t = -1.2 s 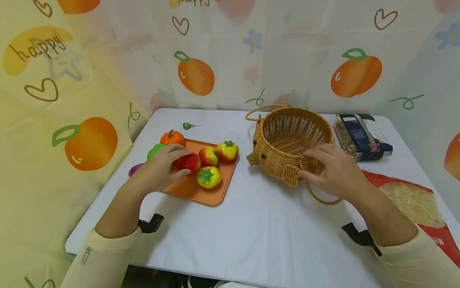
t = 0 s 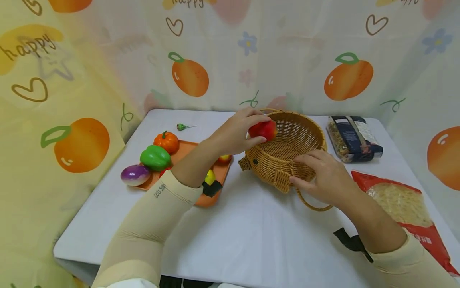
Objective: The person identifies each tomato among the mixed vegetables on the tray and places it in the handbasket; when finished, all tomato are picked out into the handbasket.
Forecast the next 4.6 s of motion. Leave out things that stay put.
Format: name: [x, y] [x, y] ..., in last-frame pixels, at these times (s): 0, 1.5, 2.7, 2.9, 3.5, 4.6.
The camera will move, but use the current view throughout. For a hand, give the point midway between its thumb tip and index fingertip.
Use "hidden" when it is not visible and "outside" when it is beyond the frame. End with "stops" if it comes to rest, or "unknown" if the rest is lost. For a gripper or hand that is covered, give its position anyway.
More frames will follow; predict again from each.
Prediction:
dark red tomato: [262, 130] [296, 149] stops
yellow-red tomato with green leaves: [208, 177] [208, 177] [205, 179] [205, 179] [208, 178] [244, 141]
left hand: [263, 131] [248, 149] [206, 182] [205, 182] [209, 180] [241, 142]

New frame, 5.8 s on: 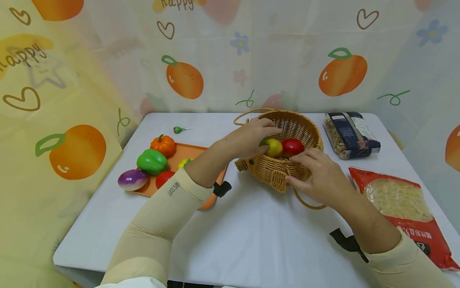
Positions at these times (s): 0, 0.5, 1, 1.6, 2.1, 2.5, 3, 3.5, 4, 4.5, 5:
yellow-red tomato with green leaves: [214, 158] [214, 158] [214, 158] [218, 156] [218, 157] [219, 158] [220, 154] [228, 140] [247, 126] [270, 133] [268, 143]
left hand: [271, 140] [261, 136] [233, 141] [220, 154] [219, 157] [220, 159] [221, 156] [228, 142] [247, 129] [269, 135] [273, 142]

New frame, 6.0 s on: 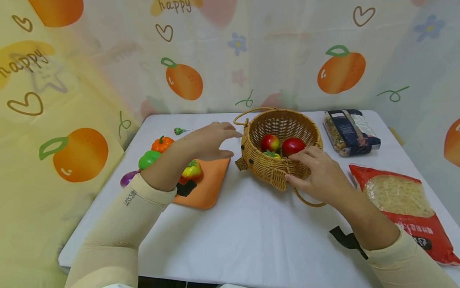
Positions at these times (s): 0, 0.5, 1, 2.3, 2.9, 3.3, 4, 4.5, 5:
yellow-red tomato with green leaves: [191, 170] [191, 170] [192, 170] [210, 155] [236, 134] [260, 128] [271, 143] [258, 142] [256, 143]
left hand: [234, 147] [204, 160] [196, 170] [214, 155] [240, 137] [265, 131] [275, 144] [261, 142] [219, 158]

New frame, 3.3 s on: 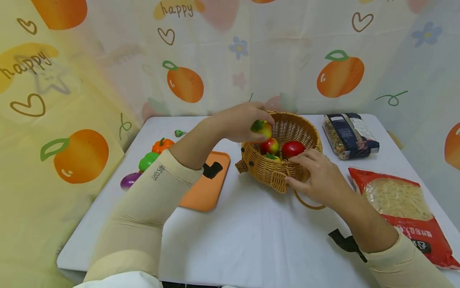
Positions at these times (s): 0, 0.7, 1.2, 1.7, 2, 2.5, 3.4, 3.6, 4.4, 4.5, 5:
yellow-red tomato with green leaves: [261, 130] [271, 146] [258, 145] stops
bright red tomato: [173, 186] [173, 186] [173, 186] [173, 186] [173, 186] [170, 185] [171, 185] [173, 183] [199, 157] [205, 151] [236, 132]
left hand: [266, 134] [275, 146] [261, 144] [220, 160] [200, 171] [174, 186] [173, 187] [175, 184] [203, 158] [208, 152] [240, 134]

